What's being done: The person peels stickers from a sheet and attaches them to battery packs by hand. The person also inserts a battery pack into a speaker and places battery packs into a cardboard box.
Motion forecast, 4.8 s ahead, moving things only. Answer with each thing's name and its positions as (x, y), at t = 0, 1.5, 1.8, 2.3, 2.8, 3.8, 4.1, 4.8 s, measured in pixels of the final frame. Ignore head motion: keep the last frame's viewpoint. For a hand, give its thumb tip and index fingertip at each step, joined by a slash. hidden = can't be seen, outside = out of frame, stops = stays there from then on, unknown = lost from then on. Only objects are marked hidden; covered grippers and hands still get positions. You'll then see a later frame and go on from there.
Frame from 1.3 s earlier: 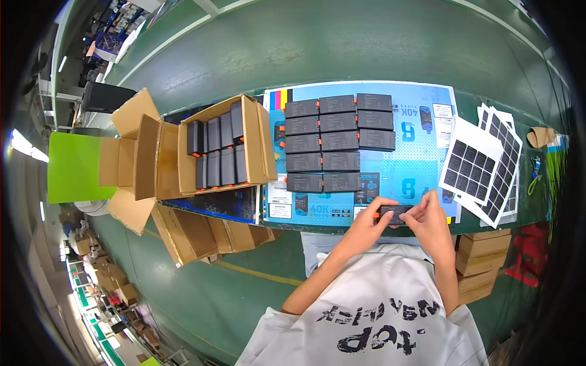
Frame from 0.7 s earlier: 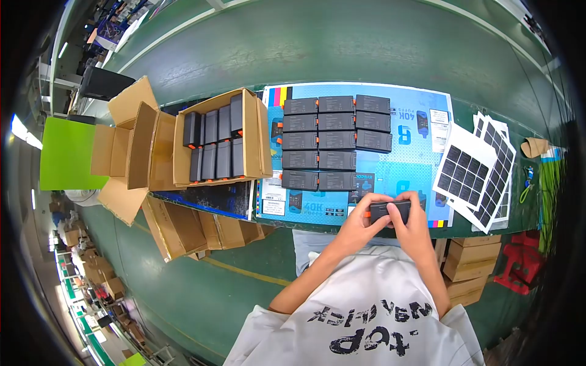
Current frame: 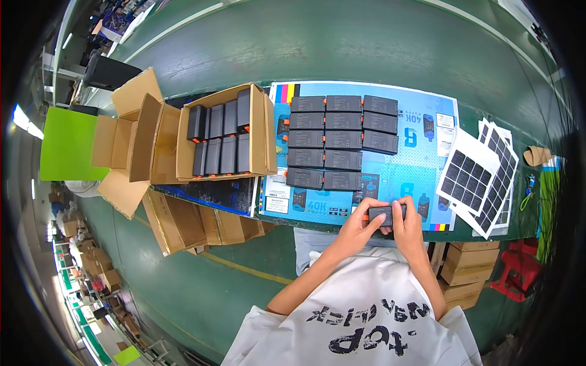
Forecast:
black battery pack with orange tab: (386, 215) (385, 206) (385, 206) (384, 205) (396, 193) (392, 194) stops
left hand: (383, 217)/(386, 206) (382, 209)/(381, 194) (382, 208)/(382, 196) (378, 202)/(380, 194) (377, 202)/(373, 194) stops
right hand: (395, 203)/(395, 208) (387, 204)/(391, 196) (388, 206)/(392, 196) (389, 205)/(391, 195) (401, 195)/(406, 182) stops

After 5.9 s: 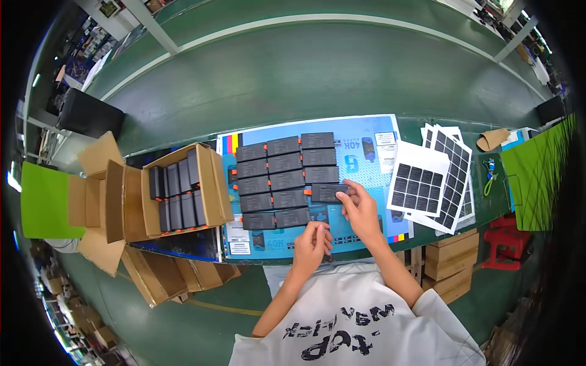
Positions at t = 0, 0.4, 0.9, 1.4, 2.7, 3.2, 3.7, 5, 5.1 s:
black battery pack with orange tab: (188, 210) (188, 210) (188, 210) (177, 203) (187, 204) (188, 204) (188, 203) (245, 240) (251, 241)
left hand: (322, 227)/(327, 227) (323, 228)/(328, 229) (288, 240)/(296, 241) (187, 196)/(172, 193) (195, 210)/(178, 197) (196, 210)/(177, 206) (195, 211)/(177, 202) (219, 234)/(234, 212) (221, 235)/(240, 212)
right hand: (337, 196)/(342, 184) (334, 198)/(343, 185) (374, 192)/(376, 183) (408, 169)/(415, 148) (399, 176)/(405, 152) (397, 177)/(405, 154) (398, 177)/(406, 158) (401, 178)/(404, 166) (401, 178)/(404, 167)

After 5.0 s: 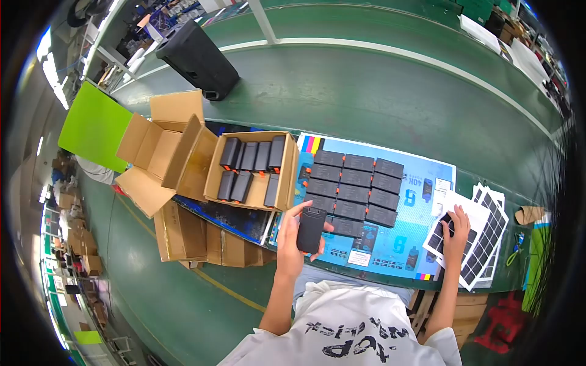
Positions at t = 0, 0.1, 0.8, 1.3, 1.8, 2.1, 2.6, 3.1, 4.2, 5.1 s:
black battery pack with orange tab: (310, 230) (315, 232) (284, 228) hidden hidden hidden hidden (282, 227) (286, 222) (285, 223)
black battery pack with orange tab: (329, 158) (329, 158) (329, 158) hidden hidden hidden hidden (322, 153) (292, 101) (230, 76)
left hand: (292, 216)/(310, 203) (294, 217)/(315, 204) (294, 226)/(287, 219) (286, 222)/(282, 216) (274, 206)/(270, 204) (266, 200)/(263, 199) (285, 223)/(283, 223) (271, 214)/(269, 220) (272, 210)/(278, 212) (273, 212)/(276, 214)
right hand: (446, 224)/(451, 214) (446, 224)/(451, 214) (431, 203)/(438, 189) (385, 171)/(392, 157) (381, 156)/(386, 142) (377, 150)/(381, 135) (440, 213)/(453, 200) (335, 158)/(339, 144) (295, 86)/(292, 95) (227, 77)/(230, 81)

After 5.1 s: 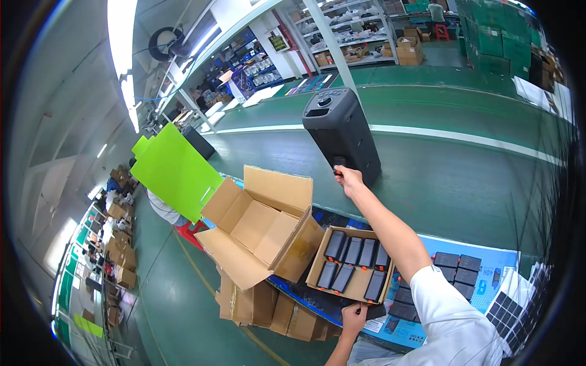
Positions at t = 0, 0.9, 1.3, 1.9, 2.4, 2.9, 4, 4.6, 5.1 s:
black battery pack with orange tab: (375, 311) (373, 311) (369, 313) (447, 353) (480, 327) (474, 327) (473, 339) (453, 347) (458, 341)
black battery pack with orange tab: (339, 167) (353, 161) (393, 172) (504, 208) stops
black label sticker: hidden hidden (502, 298) (502, 298) hidden hidden (514, 313) (466, 325) (477, 324)
left hand: (365, 301)/(366, 303) (362, 305)/(360, 311) (358, 301)/(364, 305) (458, 335)/(456, 340) (489, 306)/(497, 288) (486, 305)/(496, 287) (486, 313)/(486, 305) (465, 322)/(461, 323) (461, 325)/(462, 321)
right hand: (333, 166)/(335, 170) (350, 163)/(350, 162) (465, 293)/(464, 289) (502, 301)/(510, 287) (501, 302)/(506, 295) (503, 306)/(505, 297) (514, 311)/(515, 309) (479, 328)/(479, 325) (483, 326)/(482, 328)

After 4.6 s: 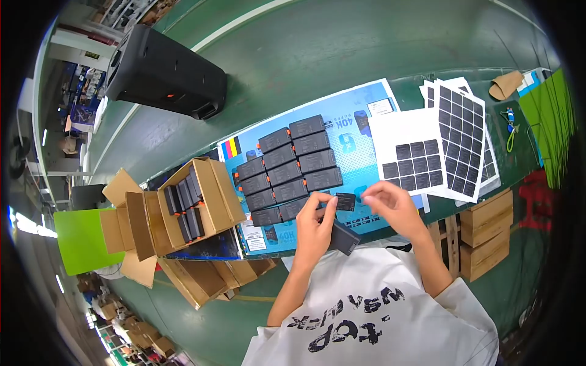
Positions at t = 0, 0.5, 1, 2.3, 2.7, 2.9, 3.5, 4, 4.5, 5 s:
black battery pack with orange tab: (342, 237) (351, 223) (354, 215) (353, 210) (353, 209) (353, 209) (352, 210) (351, 211) (331, 200) (328, 197)
black label sticker: (345, 201) (369, 191) (369, 198) (355, 209) (354, 209) (354, 209) (353, 209) (353, 212) (331, 200) (328, 197)
left hand: (335, 201)/(332, 203) (337, 205)/(340, 197) (345, 216)/(340, 202) (342, 211)/(340, 201) (342, 211)/(339, 201) (342, 212)/(339, 202) (341, 211)/(339, 201) (346, 217)/(338, 207) (226, 233)/(225, 225) (201, 217)/(183, 207)
right hand: (369, 198)/(368, 194) (377, 192)/(380, 193) (377, 201)/(378, 203) (363, 209)/(366, 212) (362, 210)/(365, 212) unknown

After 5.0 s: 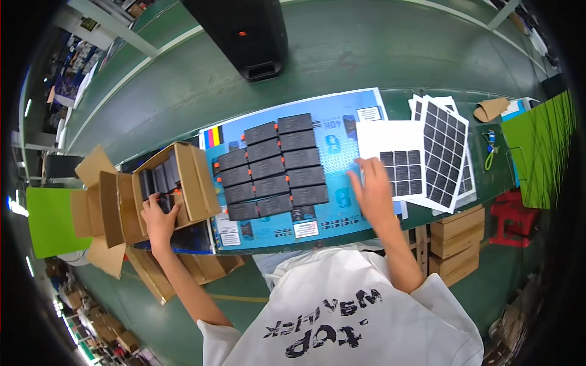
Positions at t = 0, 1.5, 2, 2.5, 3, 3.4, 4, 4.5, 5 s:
black battery pack with orange tab: (166, 203) (375, 203) (373, 190) (375, 189) (374, 189) (375, 190) (374, 191) (372, 200) (350, 202)
black label sticker: (386, 158) hidden hidden hidden hidden hidden (403, 157) (378, 181) (354, 180)
left hand: (176, 206)/(158, 194) (376, 196)/(377, 172) (375, 184)/(374, 159) (375, 184)/(372, 157) (373, 184)/(371, 155) (373, 184)/(371, 155) (374, 186)/(372, 154) (374, 189)/(371, 181) (343, 189)/(342, 182)
right hand: (351, 175)/(359, 163) (393, 161)/(391, 150) (391, 164)/(389, 156) (391, 164)/(391, 156) (391, 162)/(391, 154) (389, 164)/(389, 158) (401, 170)/(405, 165) (385, 185)/(387, 179) (377, 186)/(380, 173)

